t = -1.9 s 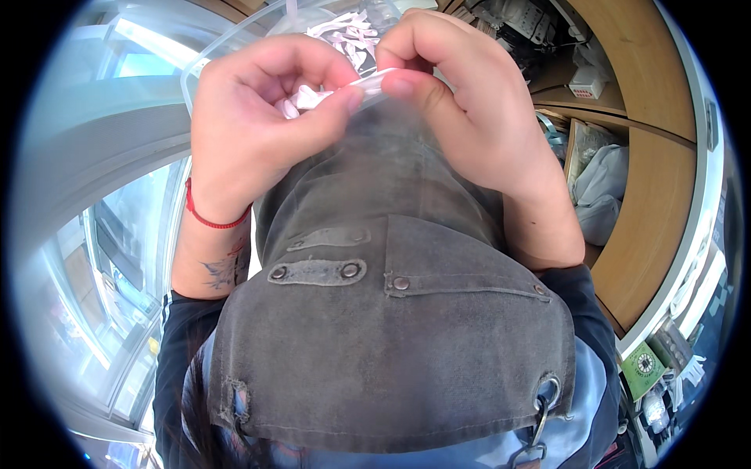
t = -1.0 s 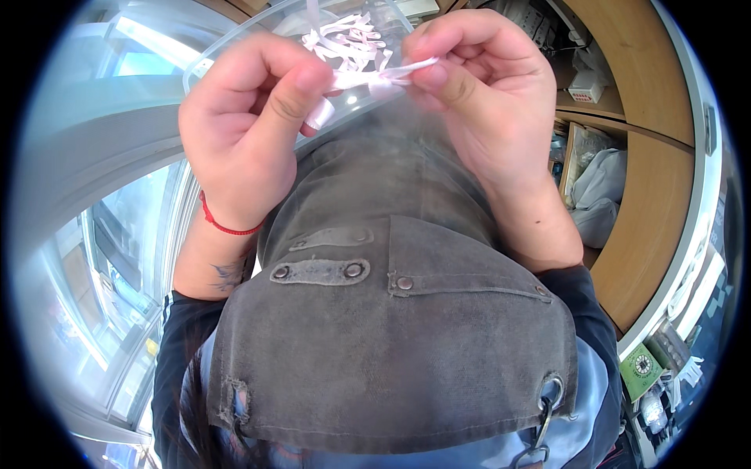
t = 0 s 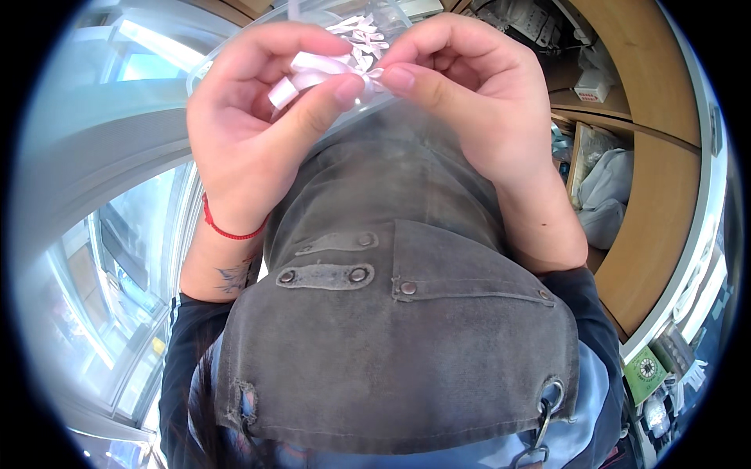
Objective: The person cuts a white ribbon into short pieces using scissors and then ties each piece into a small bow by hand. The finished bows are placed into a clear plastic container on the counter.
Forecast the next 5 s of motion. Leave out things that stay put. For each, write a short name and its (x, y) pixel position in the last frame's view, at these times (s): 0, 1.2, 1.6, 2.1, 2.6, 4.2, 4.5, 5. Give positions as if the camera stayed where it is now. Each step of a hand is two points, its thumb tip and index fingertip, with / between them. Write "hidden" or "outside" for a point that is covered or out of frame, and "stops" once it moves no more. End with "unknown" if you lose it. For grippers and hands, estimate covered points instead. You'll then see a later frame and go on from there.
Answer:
white satin ribbon: (359, 76) (359, 70) (356, 58) (350, 45) (351, 47) (290, 68) (282, 70) (233, 65)
left hand: (352, 67)/(340, 36) (340, 90)/(343, 58) (288, 51)/outside (296, 51)/(291, 21) (314, 63)/(306, 22) (216, 59)/(246, 22) (223, 92)/(237, 38) (172, 76)/(200, 61)
right hand: (392, 74)/(384, 55) (401, 52)/(386, 46) (377, 36)/(365, 5) (394, 36)/(375, 38) (390, 44)/(378, 38) (357, 84)/(349, 60) (344, 63)/(339, 62) (314, 38)/(311, 45)

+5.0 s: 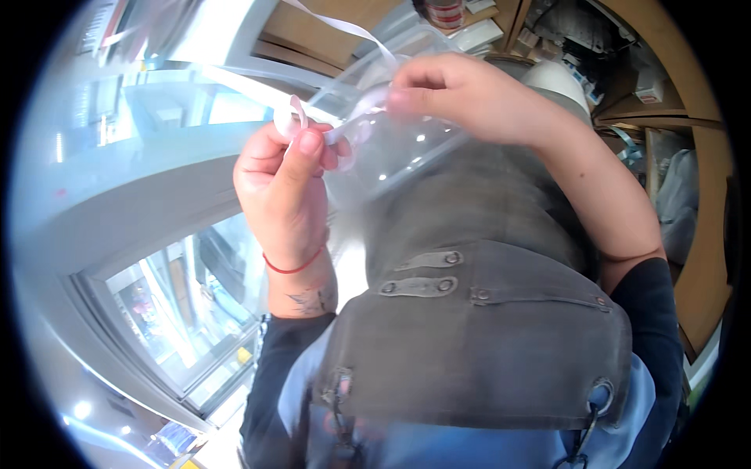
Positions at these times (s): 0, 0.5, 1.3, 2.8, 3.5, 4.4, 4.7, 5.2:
white satin ribbon: (340, 127) (292, 110) (348, 123) (302, 227) (313, 237) (370, 105) (371, 106) (378, 102)
left hand: (298, 138)/(316, 125) (237, 120)/(274, 102) (333, 179)/(292, 104) (197, 379)/(213, 371) (281, 266)/(289, 266) (348, 128)/(374, 133) (348, 120)/(375, 127) (382, 108)/(381, 101)
right hand: (397, 100)/(395, 102) (340, 106)/(338, 90) (455, 83)/(431, 98) (484, 55)/(453, 56) (483, 77)/(472, 54) (405, 97)/(392, 80) (433, 79)/(433, 65) (411, 110)/(385, 93)

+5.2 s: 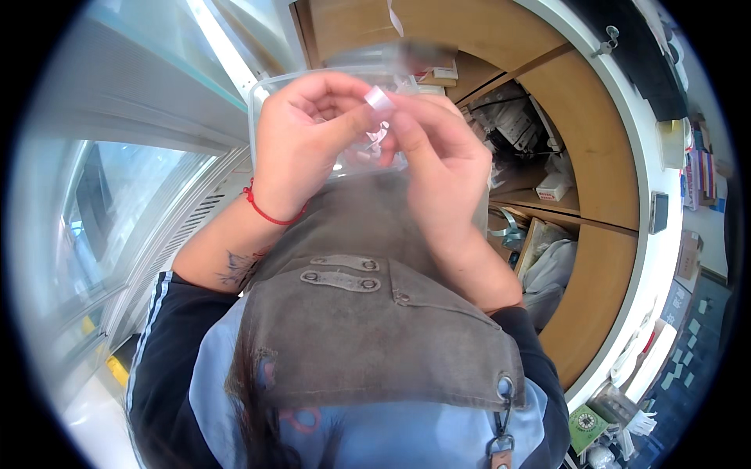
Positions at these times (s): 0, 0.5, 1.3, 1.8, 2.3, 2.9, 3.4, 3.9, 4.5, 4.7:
white satin ribbon: (378, 101) (365, 89) (376, 180) (395, 140) (383, 112) (394, 136) (391, 155) (394, 151) stops
left hand: (379, 107)/(377, 102) (356, 82)/(358, 85) (351, 172)/(347, 168) (384, 134)/(378, 133) (371, 105)/(377, 111) (385, 134)/(382, 135) (386, 153)/(382, 154) (382, 153)/(385, 148) (377, 157)/(379, 148) (381, 151)/(382, 147)
right hand: (398, 120)/(388, 98) (389, 133)/(398, 100) (394, 165)/(401, 159) (394, 140)/(389, 162) (395, 146)/(409, 140) (415, 145)/(428, 139) (408, 154)/(418, 145) (400, 151)/(411, 142) stops

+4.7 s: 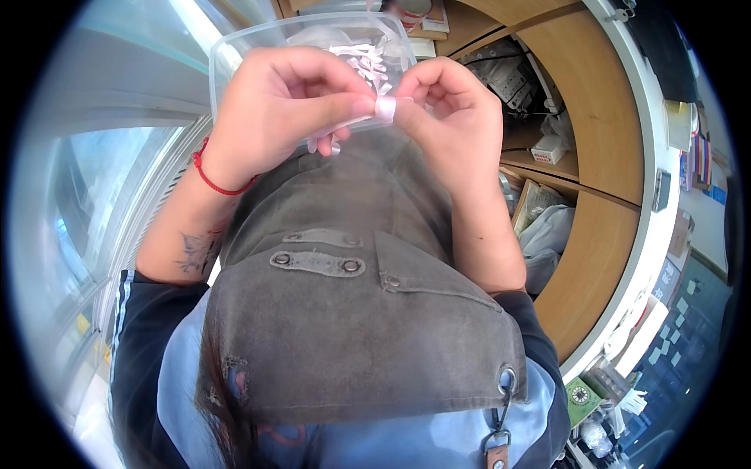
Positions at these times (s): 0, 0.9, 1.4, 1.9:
white satin ribbon: (385, 108) (374, 85) (359, 79) (369, 81)
left hand: (364, 103)/(365, 99) (348, 72)/(350, 69) (307, 38)/(323, 40) (349, 66)/(346, 39)
right hand: (383, 101)/(401, 96) (396, 87)/(386, 85) (401, 93)/(391, 94) (363, 103)/(373, 81)

